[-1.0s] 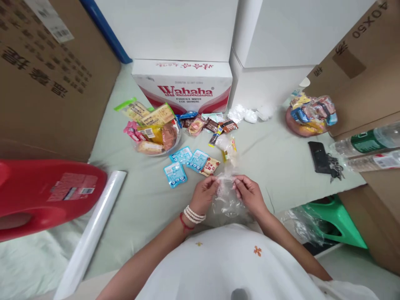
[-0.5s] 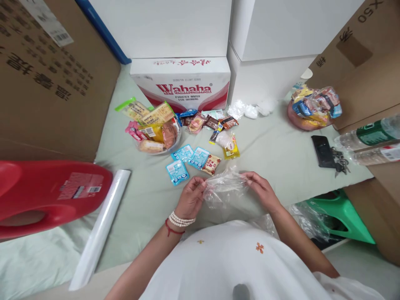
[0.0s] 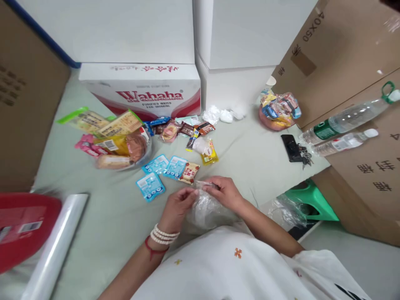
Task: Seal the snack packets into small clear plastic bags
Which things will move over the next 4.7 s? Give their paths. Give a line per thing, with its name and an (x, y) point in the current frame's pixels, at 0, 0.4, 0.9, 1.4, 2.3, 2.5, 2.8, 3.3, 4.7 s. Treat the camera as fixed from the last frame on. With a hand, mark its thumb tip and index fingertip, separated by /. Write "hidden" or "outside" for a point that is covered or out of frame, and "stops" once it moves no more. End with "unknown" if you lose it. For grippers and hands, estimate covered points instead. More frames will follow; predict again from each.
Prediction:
clear plastic bag: (205, 208) (219, 204) (211, 198) (210, 194) (210, 194) (210, 194) (218, 195) (223, 193) (217, 203)
yellow and blue snack packet: (267, 98) (267, 98) (267, 98) (267, 98) (256, 108) (241, 133) stops
left hand: (199, 190)/(195, 194) (196, 187)/(206, 185) (187, 182)/(184, 187) (175, 206)/(182, 199) (179, 209)/(187, 201) (177, 205)/(182, 199) (198, 202)/(200, 189) (200, 214)/(191, 189) (199, 228)/(196, 202)
right hand: (204, 187)/(203, 188) (219, 186)/(210, 179) (227, 170)/(226, 171) (271, 125)/(271, 124) (258, 107)/(260, 106) (246, 131)/(247, 131) (229, 182)/(222, 173) (220, 153)/(223, 150) (240, 209)/(232, 209)

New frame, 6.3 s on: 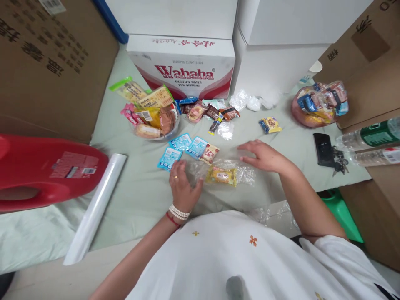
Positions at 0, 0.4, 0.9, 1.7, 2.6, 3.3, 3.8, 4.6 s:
clear plastic bag: (222, 173) (221, 172) (219, 174) (213, 166) (286, 129) stops
yellow cake packet: (221, 176) (221, 176) (218, 173) (213, 166) (286, 129) stops
folded clear plastic bag: hidden hidden hidden hidden hidden hidden (223, 157) (203, 163)
left hand: (199, 177)/(187, 160) (200, 168)/(189, 154) (205, 177)/(208, 173) (209, 189)/(219, 172) (171, 195)/(175, 189) (171, 198)/(174, 193) (225, 163)/(221, 165) (198, 166)/(196, 168)
right hand: (238, 160)/(234, 150) (219, 153)/(216, 154) (223, 185)/(213, 184) (216, 174)/(214, 172) (291, 128)/(294, 125) (245, 120)/(247, 123) (236, 159)/(239, 161) (232, 155)/(231, 156)

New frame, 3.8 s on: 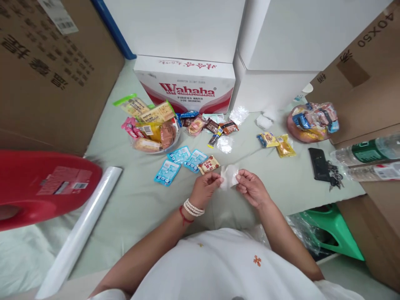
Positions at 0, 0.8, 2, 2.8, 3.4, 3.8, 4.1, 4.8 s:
clear plastic bag: (232, 175) (227, 177) (240, 182) (225, 192) (226, 176) (219, 179) (231, 193) (228, 198)
folded clear plastic bag: (226, 178) (205, 182) (196, 187) stops
left hand: (226, 179)/(221, 180) (198, 181)/(195, 182) (195, 171)/(188, 172) (212, 182)/(208, 179) (219, 176)/(217, 183) (204, 165)/(203, 172) (211, 163)/(209, 171) (215, 167)/(215, 163)
right hand: (237, 175)/(240, 176) (233, 169)/(231, 170) (245, 173)/(246, 173) (246, 173)/(247, 178) (248, 172)/(247, 174) (236, 194)/(237, 191) (253, 204)/(251, 203) (240, 171)/(237, 166)

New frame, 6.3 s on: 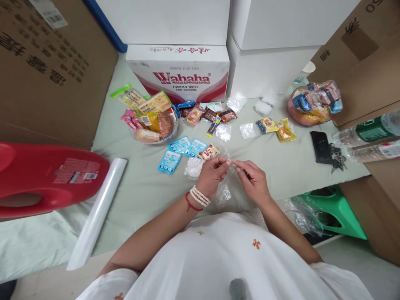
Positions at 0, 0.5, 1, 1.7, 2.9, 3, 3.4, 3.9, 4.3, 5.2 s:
clear plastic bag: (225, 179) (228, 171) (233, 171) (233, 177) (238, 182) stops
brown and orange snack packet: (227, 116) (227, 116) (227, 116) (227, 116) (227, 116) (227, 115) (235, 112) (212, 109) (178, 106) (181, 105)
dark blue snack packet: (186, 104) (186, 104) (186, 104) (186, 104) (186, 104) (186, 104) (186, 104) (186, 104) (185, 107) (182, 112)
left hand: (235, 162)/(230, 165) (227, 164)/(223, 167) (200, 151)/(201, 159) (219, 168)/(212, 169) (213, 181)/(212, 189) (214, 183)/(213, 187) (207, 193)/(215, 180) (208, 193)/(215, 181) stops
right hand: (238, 170)/(230, 163) (247, 156)/(246, 161) (256, 150)/(261, 154) (252, 168)/(252, 172) (254, 125)/(248, 120) (240, 118)/(230, 109) (236, 120)/(238, 112) (213, 117)/(216, 111) (182, 112)/(182, 102) (183, 117)/(189, 108)

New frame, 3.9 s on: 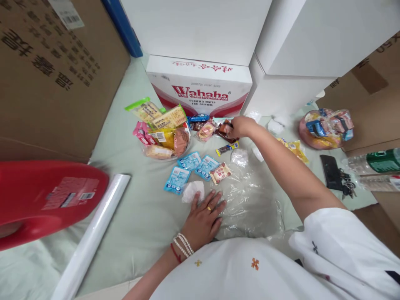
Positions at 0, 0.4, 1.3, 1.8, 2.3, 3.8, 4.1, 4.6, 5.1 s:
clear plastic bag: (250, 204) (250, 204) (250, 204) (250, 204) (250, 204) (252, 187) (242, 187) (239, 192) (242, 195)
brown and orange snack packet: (227, 127) (193, 120) (196, 120) (247, 153) (241, 203) (253, 201) (252, 202) (246, 199) (245, 200)
dark blue snack packet: (199, 118) (198, 121) (195, 126) (239, 153) (233, 196) hidden hidden hidden (235, 202)
left hand: (219, 218)/(226, 204) (219, 218)/(226, 204) (220, 221)/(225, 206) (219, 220)/(224, 204) (216, 222)/(221, 205) (240, 203)/(247, 200) (242, 204)/(246, 200) (240, 206)/(245, 202) (226, 190)/(219, 180)
right hand: (227, 134)/(230, 127) (196, 126)/(196, 116) (196, 132)/(203, 122) (242, 162)/(237, 142) (249, 207)/(238, 192) (268, 181)/(267, 182) (243, 173)/(244, 161) (253, 203)/(241, 196) (250, 209)/(237, 204)

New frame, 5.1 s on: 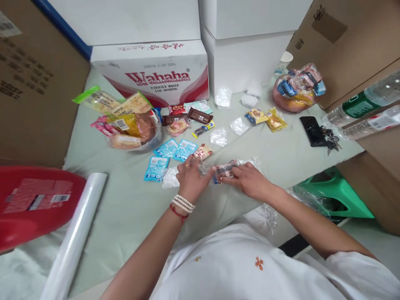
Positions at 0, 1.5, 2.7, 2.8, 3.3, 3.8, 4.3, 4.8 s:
clear plastic bag: (226, 172) (216, 168) (231, 176) (238, 173) (286, 117) (289, 119) stops
clear plastic bag: (239, 126) (239, 126) (239, 126) (239, 126) (239, 126) (241, 130) (223, 181) (219, 181)
dark blue snack packet: (216, 178) (214, 175) (231, 175) (239, 173) (286, 117) (289, 119) stops
left hand: (206, 168)/(197, 160) (228, 185)/(230, 176) (239, 182)/(228, 167) (238, 183)/(229, 168) (168, 221)/(166, 220) (174, 222)/(173, 220) (224, 181)/(221, 184) (219, 189)/(214, 190)
right hand: (234, 181)/(220, 179) (207, 168)/(217, 166) (242, 183)/(237, 177) (253, 172)/(252, 168) (293, 116)/(296, 115) (241, 130)/(241, 131) (233, 180)/(230, 180) (233, 170)/(232, 169)

